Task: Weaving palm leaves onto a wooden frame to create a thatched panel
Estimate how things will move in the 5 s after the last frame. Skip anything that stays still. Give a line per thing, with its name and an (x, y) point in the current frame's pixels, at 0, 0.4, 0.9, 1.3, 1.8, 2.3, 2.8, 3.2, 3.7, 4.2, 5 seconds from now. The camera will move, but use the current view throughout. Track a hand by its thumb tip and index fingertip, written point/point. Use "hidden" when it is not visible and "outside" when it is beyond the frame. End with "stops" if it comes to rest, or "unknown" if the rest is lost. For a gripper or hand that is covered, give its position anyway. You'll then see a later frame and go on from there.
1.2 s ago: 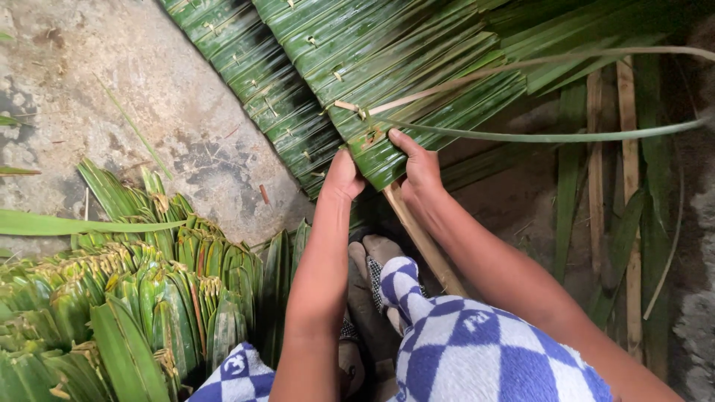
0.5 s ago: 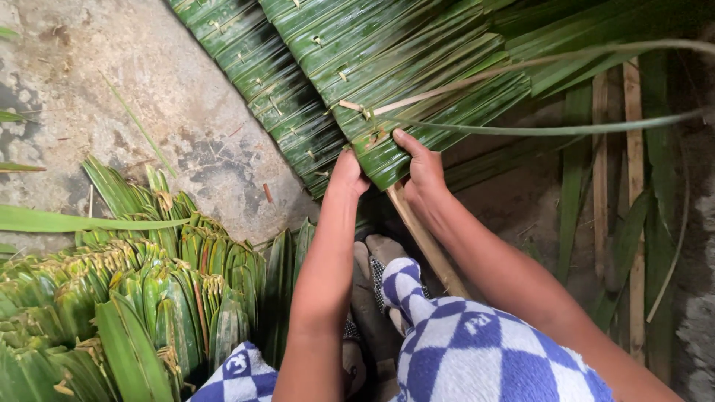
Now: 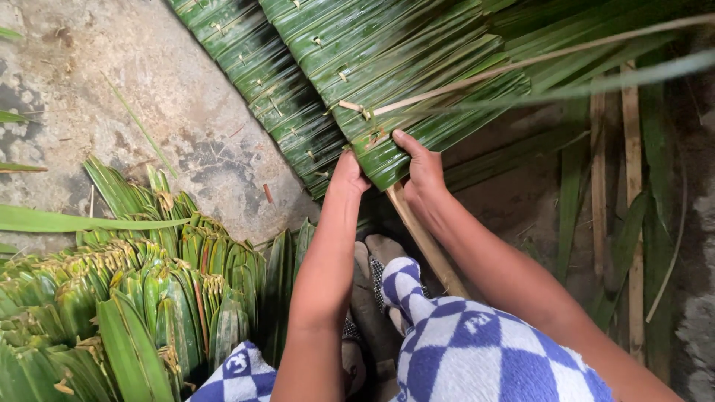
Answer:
long thin binding strip: (536, 59) (534, 59) (534, 59) (534, 58) (533, 61) (534, 62) (534, 62) (536, 65) (537, 58) (571, 52) (545, 56)
left hand: (368, 133)/(373, 126) (360, 134)/(366, 127) (362, 134)/(370, 125) (360, 138)/(368, 129) (363, 141)/(371, 130) (373, 138)/(381, 127) (372, 140)/(380, 128) (369, 144)/(379, 131) (363, 150)/(370, 138) (393, 142)/(391, 137) (409, 135)/(411, 129)
right hand: (395, 133)/(408, 137) (394, 132)/(406, 135) (395, 132)/(410, 136) (395, 133)/(408, 135) (395, 134)/(407, 137) (396, 133)/(408, 137) (398, 134)/(409, 137) (398, 134)/(411, 138) (400, 133)/(412, 137) (400, 132)/(410, 136) (411, 141)/(406, 141)

